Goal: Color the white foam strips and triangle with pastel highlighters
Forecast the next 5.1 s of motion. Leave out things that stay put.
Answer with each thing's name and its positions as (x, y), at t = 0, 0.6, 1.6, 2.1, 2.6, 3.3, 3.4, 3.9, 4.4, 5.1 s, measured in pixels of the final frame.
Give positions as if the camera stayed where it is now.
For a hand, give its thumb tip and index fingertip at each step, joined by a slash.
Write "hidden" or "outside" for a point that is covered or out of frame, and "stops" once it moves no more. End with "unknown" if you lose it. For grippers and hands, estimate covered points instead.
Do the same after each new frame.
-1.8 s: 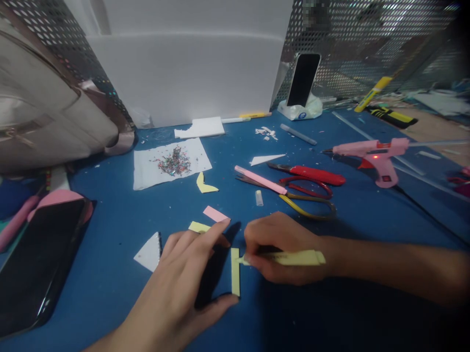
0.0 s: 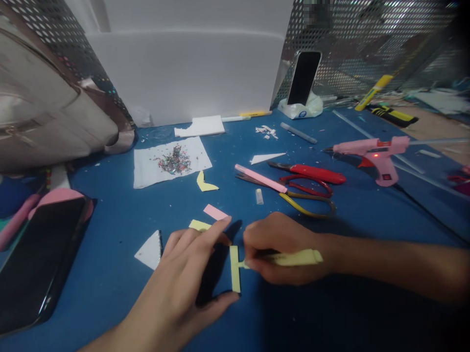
yellow-colored foam strip: (235, 269) (235, 269) (235, 269) (235, 269) (235, 269) (235, 269) (235, 268) (193, 250) (186, 251) (186, 251)
pastel yellow highlighter: (284, 259) (285, 254) (280, 250) (281, 254) (279, 244) (285, 243) (290, 232) (293, 222) (290, 224) (286, 223)
left hand: (227, 280)/(228, 222) (228, 282)/(228, 224) (228, 283)/(228, 223) (228, 282)/(228, 223) (229, 283)/(228, 223) (229, 283)/(229, 222) (228, 281)/(229, 221) (195, 258)/(191, 193) (185, 241)/(182, 185) (187, 232)/(197, 215)
right hand: (249, 263)/(260, 263) (251, 252)/(265, 255) (244, 255)/(253, 253) (244, 261)/(251, 255) (245, 249)/(253, 248) (250, 244)/(258, 250) (254, 226)/(265, 242) (262, 211)/(269, 235) (261, 214)/(267, 235) (257, 214)/(258, 225)

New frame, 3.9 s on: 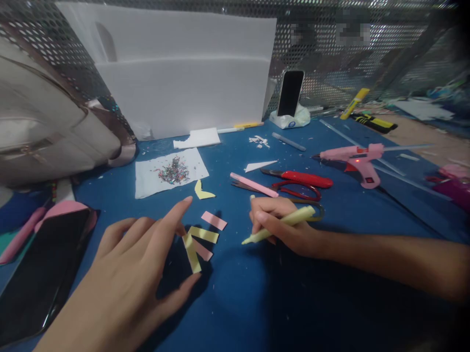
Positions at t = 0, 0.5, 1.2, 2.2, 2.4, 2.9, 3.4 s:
pastel yellow highlighter: (281, 224) (279, 226) (276, 225) (297, 210) (302, 194) (267, 202) (238, 225)
clear cap of yellow highlighter: (253, 202) (253, 202) (253, 202) (253, 202) (253, 202) (250, 204) (203, 232)
left hand: (194, 261)/(190, 200) (185, 246)/(182, 194) (187, 236)/(196, 220) (195, 320)/(199, 335) (190, 343)/outside (183, 232)/(180, 234) (181, 227)/(192, 209)
right hand: (253, 215)/(262, 237) (252, 217)/(260, 237) (250, 218)/(252, 229) (262, 202)/(256, 213) (268, 192)/(267, 197) (253, 211)/(251, 202) (213, 245)/(205, 230)

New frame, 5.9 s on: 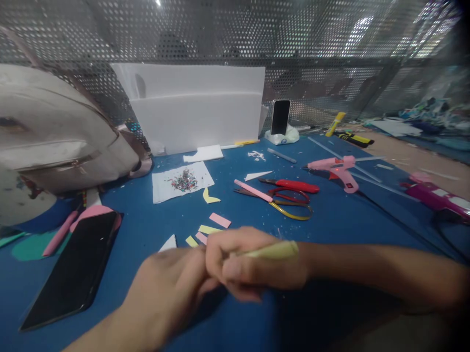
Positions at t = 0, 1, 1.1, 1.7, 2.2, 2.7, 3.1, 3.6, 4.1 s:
pastel yellow highlighter: (264, 253) (256, 217) (254, 215) (245, 207) stops
pastel pink highlighter: (254, 191) (254, 191) (254, 191) (254, 191) (247, 190) (243, 177) (233, 191) (243, 193) hidden
clear cap of pink highlighter: (238, 182) (238, 182) (238, 182) (238, 182) (233, 186) (221, 171) (210, 180) (227, 175) (224, 181)
wide white foam triangle: (170, 244) (170, 244) (170, 244) (167, 272) (195, 282) (243, 314) (253, 280) (242, 288) (242, 288)
left hand: (220, 280)/(206, 275) (161, 270)/(177, 249) (149, 280)/(179, 245) (151, 266)/(177, 248) (179, 277)/(202, 257) (235, 300)/(243, 281) (246, 319)/(256, 284) (223, 275)/(243, 265) (213, 252)/(224, 242)
right hand: (218, 274)/(229, 285) (232, 200)/(234, 201) (230, 213)/(231, 216) (241, 191)/(243, 184) (249, 194)/(247, 188) (236, 178)/(236, 185) (222, 192)/(227, 203) (225, 195)/(226, 198) (222, 195)/(218, 209)

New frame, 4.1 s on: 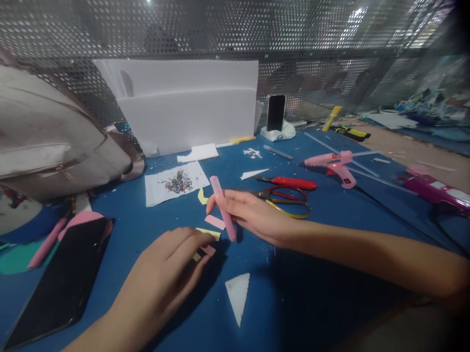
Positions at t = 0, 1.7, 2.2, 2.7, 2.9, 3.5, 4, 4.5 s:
pastel pink highlighter: (224, 209) hidden (236, 187) (256, 187) (242, 227) (243, 233) (228, 194) (176, 203)
clear cap of pink highlighter: (215, 183) (222, 199) stops
wide white foam triangle: (238, 293) hidden (239, 283) (240, 280) (240, 276) (240, 274) (245, 271) (245, 274)
right hand: (215, 197)/(210, 212) (241, 193)/(212, 183) (237, 190)/(222, 204) (244, 195)/(238, 182) (222, 235)/(224, 219) (221, 232)/(208, 226) (230, 198)/(214, 196) (182, 201)/(171, 211)

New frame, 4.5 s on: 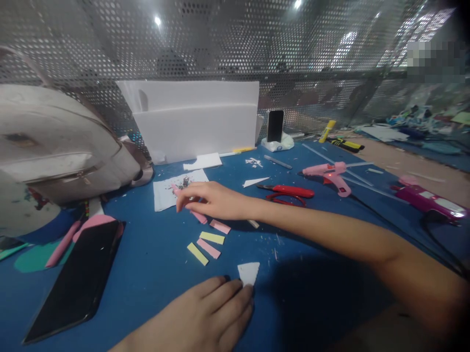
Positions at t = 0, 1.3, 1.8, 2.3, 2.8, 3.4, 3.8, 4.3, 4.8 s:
pastel pink highlighter: (191, 206) (189, 224) (189, 224) (189, 224) (189, 224) (189, 224) hidden hidden hidden
pink hot glue gun: (330, 173) (330, 173) (337, 167) (322, 154) stops
small white foam scrap: hidden hidden hidden hidden hidden (255, 148) (263, 158) (274, 164) hidden
left hand: (246, 343)/(258, 309) (250, 322)/(263, 307) (278, 288)/(291, 276) (254, 176)/(253, 167) unknown
right hand: (192, 206)/(182, 214) (341, 185)/(344, 185) (333, 175)/(332, 183) (315, 163)/(318, 174) (317, 165)/(314, 176) stops

